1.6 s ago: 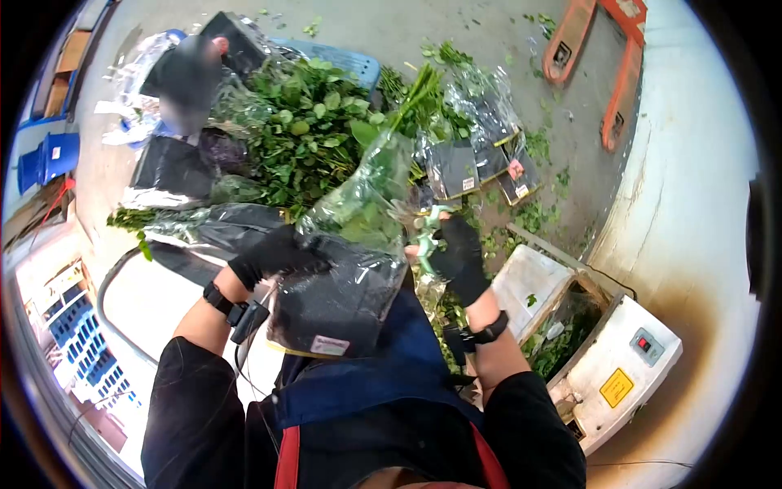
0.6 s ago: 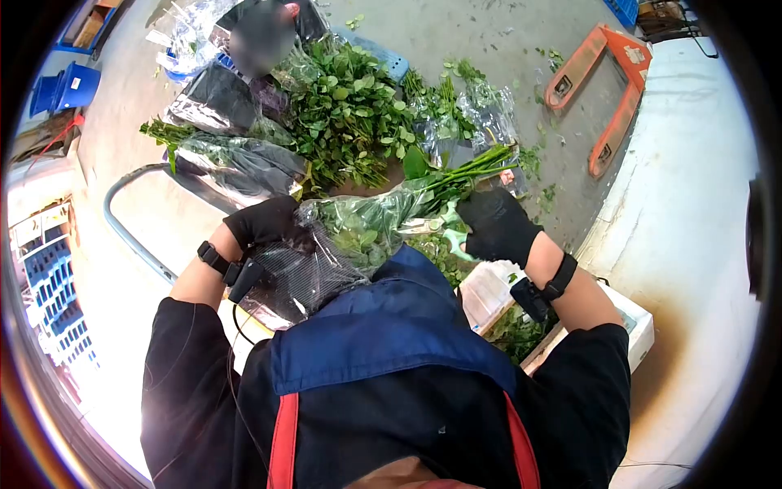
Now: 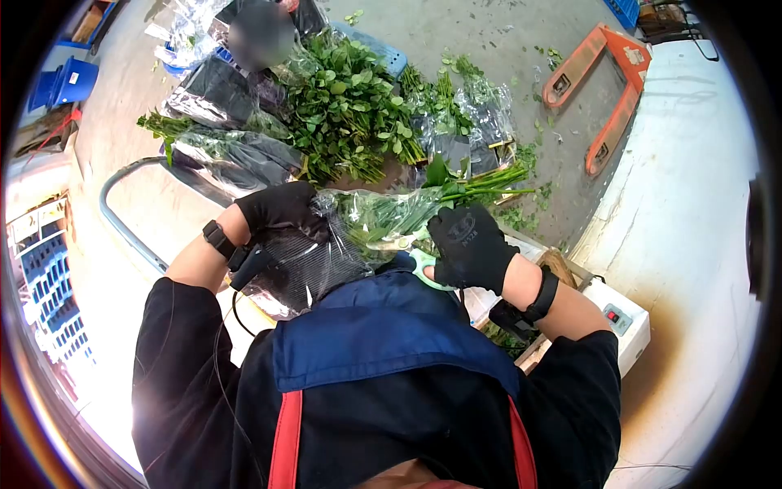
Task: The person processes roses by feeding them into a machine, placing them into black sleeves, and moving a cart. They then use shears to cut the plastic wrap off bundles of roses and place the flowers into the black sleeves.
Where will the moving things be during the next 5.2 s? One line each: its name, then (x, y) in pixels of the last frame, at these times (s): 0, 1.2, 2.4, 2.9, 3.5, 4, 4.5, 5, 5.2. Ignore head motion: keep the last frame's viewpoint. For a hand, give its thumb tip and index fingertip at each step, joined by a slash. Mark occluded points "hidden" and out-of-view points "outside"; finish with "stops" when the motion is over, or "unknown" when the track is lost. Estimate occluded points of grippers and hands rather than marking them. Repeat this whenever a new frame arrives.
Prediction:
mint-green handled shears: (419, 248) (450, 179) (449, 175) (492, 238) (412, 232) (289, 160) (291, 75) (281, 159) (270, 146)
rose bundle in black sleeve and clear wrap: (357, 230) (348, 171) (369, 149) (438, 129) stops
rose bundle in black sleeve and clear wrap: (222, 152) (222, 152) (222, 152) (222, 152) (225, 147) (190, 160) (169, 92) (186, 59) (221, 61)
left hand: (319, 228)/(317, 221) (315, 192)/(314, 188) (343, 135)/(345, 130) (382, 117)/(368, 110) (221, 143)/(213, 157) (185, 162)/(183, 164) (131, 146)/(132, 125) (162, 142)/(163, 111) (191, 163)/(193, 126)
right hand: (433, 269)/(441, 235) (423, 189)/(439, 181) (442, 179)/(440, 178) (480, 238)/(485, 239) (399, 243)/(419, 233) (289, 184)/(297, 156) (257, 105)/(275, 94) (247, 180)/(265, 145) (250, 150)/(245, 168)

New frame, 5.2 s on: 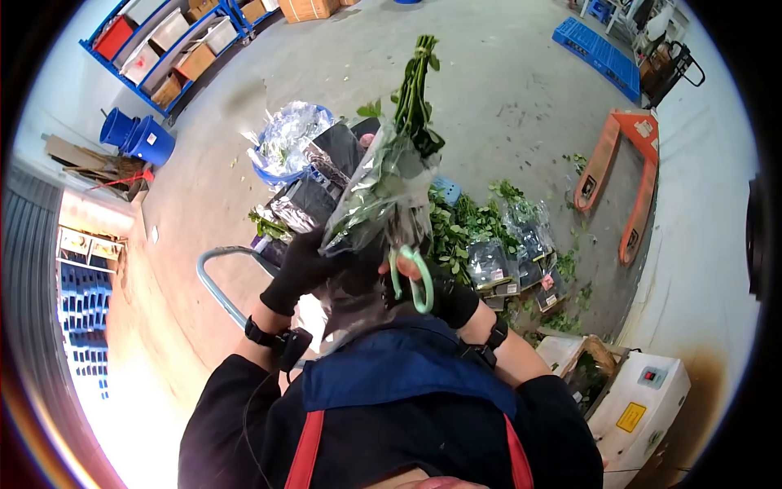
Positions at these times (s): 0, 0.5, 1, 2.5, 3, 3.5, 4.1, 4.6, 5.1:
mint-green handled shears: (407, 257) (430, 243) (436, 244) (505, 199) (514, 191) (566, 219) (542, 226) (530, 290) (537, 341)
rose bundle in black sleeve and clear wrap: (381, 202) (395, 213) (397, 219) (403, 226) (417, 245) (410, 265) (425, 275) (403, 263) (481, 257)
left hand: (350, 258)/(348, 236) (368, 265)/(368, 253) (370, 270)/(371, 256) (371, 282)/(367, 263) (393, 295)/(384, 268) (387, 314)/(380, 288) (402, 321)/(398, 299) (389, 285)/(386, 277) (456, 250)/(447, 241)
right hand: (401, 257)/(385, 268) (425, 238)/(409, 256) (440, 239)/(412, 261) (512, 190)/(481, 209) (530, 181)/(500, 200) (578, 207)/(556, 219) (551, 212)/(537, 225) (529, 283)/(519, 293) (532, 333)/(527, 346)

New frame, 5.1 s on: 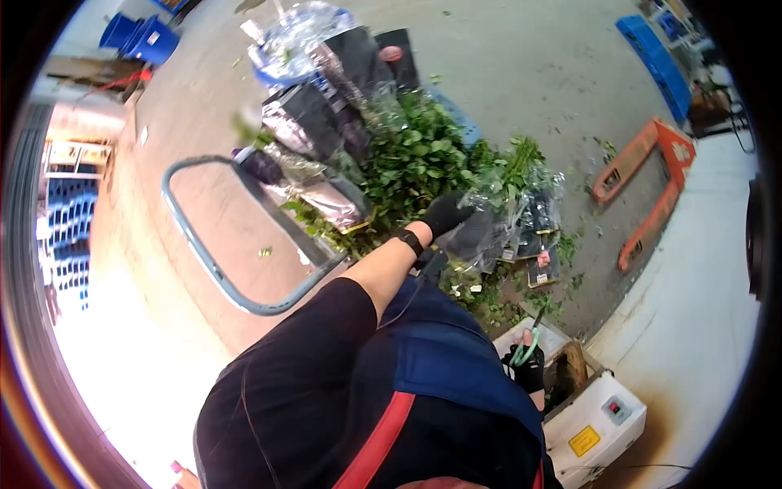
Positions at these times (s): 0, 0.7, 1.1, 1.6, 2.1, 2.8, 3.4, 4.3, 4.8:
mint-green handled shears: (529, 342) (449, 312) (428, 293) (350, 214) (460, 255) (515, 272) (557, 258) (553, 208) (607, 227)
rose bundle in black sleeve and clear wrap: (297, 169) (298, 169) (294, 188) (322, 142) (426, 176) (471, 202) (461, 206) (469, 212) (477, 217)
left hand: (471, 210)/(461, 195) (318, 163)/(306, 168) (297, 191)/(297, 191) (291, 152)/(297, 155) (430, 259)/(441, 211) (466, 276)/(485, 234) (439, 248)/(454, 225) (450, 253)/(453, 231) (460, 268)/(453, 253)
right hand: (527, 333)/(516, 343) (437, 307)/(441, 324) (412, 298)/(422, 297) (344, 224)/(338, 220) (428, 277)/(444, 260) (489, 295)/(494, 287) (544, 275)/(527, 258) (545, 217)/(544, 205) (619, 230)/(573, 232)

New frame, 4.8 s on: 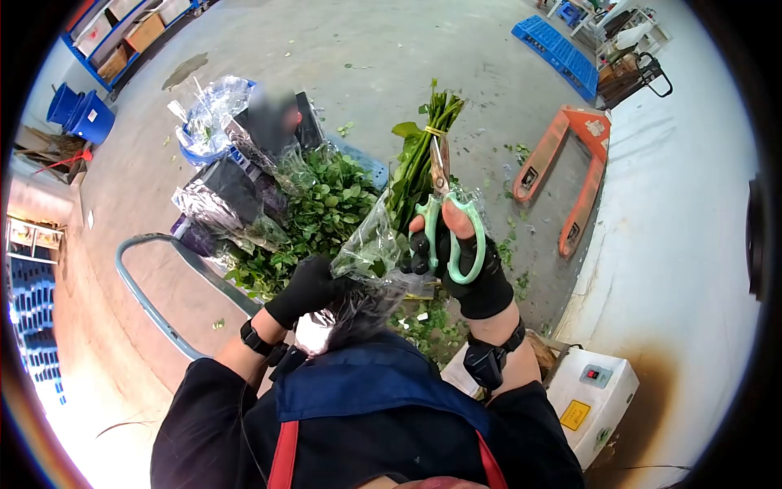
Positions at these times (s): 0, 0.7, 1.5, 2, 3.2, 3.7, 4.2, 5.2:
mint-green handled shears: (444, 205) (437, 240) (459, 332) (440, 347) (341, 442) (303, 487) outside (305, 466)
rose bundle in black sleeve and clear wrap: (381, 244) (370, 251) (413, 237) (470, 252) stops
rose bundle in black sleeve and clear wrap: (232, 205) (232, 205) (232, 205) (232, 205) (243, 209) (280, 296) (345, 458) (300, 436)
left hand: (356, 284)/(350, 274) (339, 275)/(342, 263) (384, 222)/(391, 212) (328, 286)/(325, 277) (258, 212)/(260, 207) (280, 289)/(284, 278) (352, 448)/(356, 435) (296, 433)/(315, 430)
right hand: (448, 203)/(419, 221) (421, 246)/(436, 234) (448, 329)/(452, 335) (430, 351)/(442, 352) (329, 441)/(338, 445) (297, 481)/(298, 485) outside (296, 477)/(309, 475)

